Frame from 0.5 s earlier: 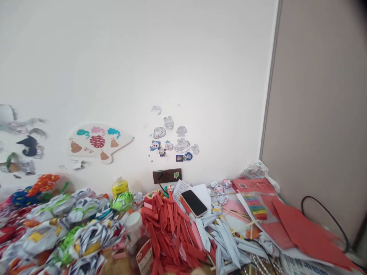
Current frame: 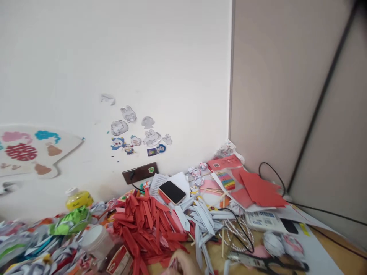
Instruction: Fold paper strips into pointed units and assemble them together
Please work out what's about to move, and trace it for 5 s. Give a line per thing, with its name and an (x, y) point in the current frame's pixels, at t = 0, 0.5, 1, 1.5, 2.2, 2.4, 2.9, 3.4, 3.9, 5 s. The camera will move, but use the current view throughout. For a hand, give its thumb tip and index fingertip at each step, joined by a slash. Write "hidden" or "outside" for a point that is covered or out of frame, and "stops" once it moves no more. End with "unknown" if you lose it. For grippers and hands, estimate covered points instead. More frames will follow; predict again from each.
bundle of red and white folded paper strips: (175, 265) (169, 271) (165, 274) (166, 269) (166, 269) (166, 270) (164, 270) (167, 273) stops
white ball of string: (274, 244) (274, 244) (274, 244) (269, 228) (262, 206) (260, 200) (242, 183) stops
right hand: (166, 271)/(169, 270) (170, 258)/(170, 254) (164, 249)/(162, 242) (251, 222)/(249, 222) (256, 198)/(256, 201) (250, 183)/(249, 184) (177, 254)/(169, 222) (176, 200)/(174, 198) (180, 237)/(175, 222) (182, 232)/(180, 231)

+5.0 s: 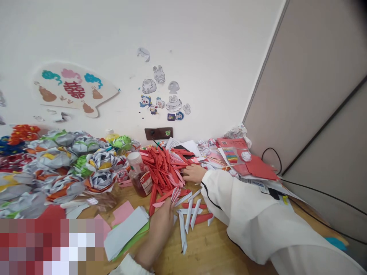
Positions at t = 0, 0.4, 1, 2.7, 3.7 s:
left hand: (172, 203)/(174, 201) (171, 204)/(174, 204) (173, 206)/(174, 209) stops
right hand: (187, 179)/(185, 179) (194, 171)/(192, 169) (165, 177)/(159, 170) (166, 155)/(166, 148) (169, 171)/(168, 171)

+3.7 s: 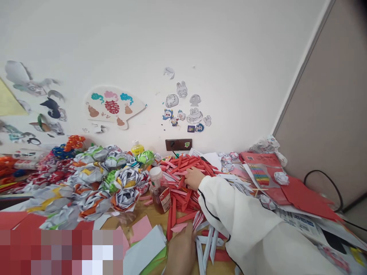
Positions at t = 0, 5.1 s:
right hand: (188, 186)/(187, 186) (197, 169)/(196, 172)

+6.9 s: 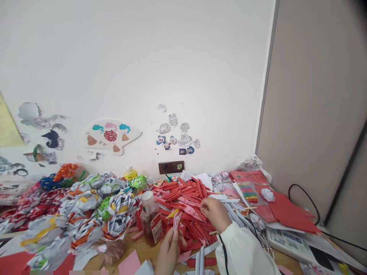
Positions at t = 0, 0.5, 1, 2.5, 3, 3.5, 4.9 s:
bundle of red and white folded paper strips: (177, 224) (204, 240) (181, 200) (185, 202) (197, 208) (199, 204) (189, 200)
thin piece of white string: hidden (211, 192) (201, 204) (192, 209) hidden hidden (199, 200)
left hand: (178, 227)/(183, 236) (208, 248)/(209, 238) (182, 205)/(184, 199) (189, 206)/(186, 218) (198, 215)/(202, 223) (197, 215)/(198, 207) (190, 206)/(192, 220)
right hand: (205, 206)/(201, 208) (215, 192)/(211, 192) (207, 202)/(206, 214) (197, 207)/(197, 213) (197, 205)/(199, 210) (209, 192)/(201, 194) (203, 201)/(209, 213)

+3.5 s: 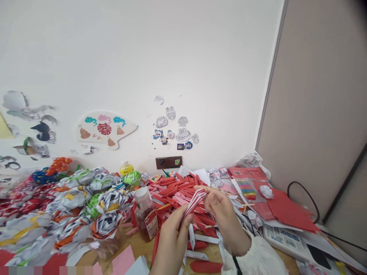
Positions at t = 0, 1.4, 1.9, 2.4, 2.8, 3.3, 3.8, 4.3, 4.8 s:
bundle of red and white folded paper strips: (194, 203) (185, 198) (182, 198) (180, 199) (180, 199) (184, 202) (187, 203) (199, 215) (199, 218)
thin piece of white string: hidden (195, 199) (187, 209) (187, 209) (187, 209) (186, 213) (188, 213) (190, 214) (193, 216)
left hand: (192, 215)/(194, 206) (185, 205)/(187, 220) (183, 206)/(183, 216) (181, 206)/(181, 214) (181, 207)/(183, 209) (183, 207)/(182, 218) (186, 206)/(181, 222) (194, 215)/(195, 227) (196, 217)/(200, 229)
right hand: (205, 191)/(197, 193) (199, 200)/(205, 213) (191, 206)/(200, 224) (192, 207)/(201, 224) (194, 206)/(201, 225) (190, 212)/(199, 229) (195, 212)/(200, 228) (199, 214)/(194, 197) (201, 205)/(196, 203)

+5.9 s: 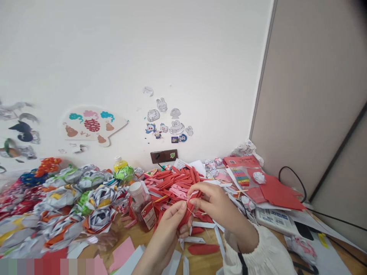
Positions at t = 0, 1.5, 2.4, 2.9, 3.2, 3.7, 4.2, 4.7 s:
bundle of red and white folded paper strips: (190, 206) (188, 205) (196, 205) (194, 209) (194, 212) (194, 219) (196, 200) (196, 203)
thin piece of white string: (190, 208) (188, 200) (188, 207) (189, 212) (191, 210) (194, 207) (198, 196) hidden
left hand: (189, 202)/(191, 212) (182, 204)/(178, 223) (190, 208)/(190, 225) (188, 211)/(185, 228) (187, 212)/(187, 232) (191, 214)/(193, 231) (194, 214)/(194, 201) (192, 211)/(198, 204)
right hand: (191, 200)/(186, 197) (191, 214)/(194, 215) (192, 216)/(187, 215) (194, 218)/(194, 221) (196, 220)/(201, 223) (195, 220)/(200, 224) (195, 202)/(202, 210) (198, 206)/(195, 197)

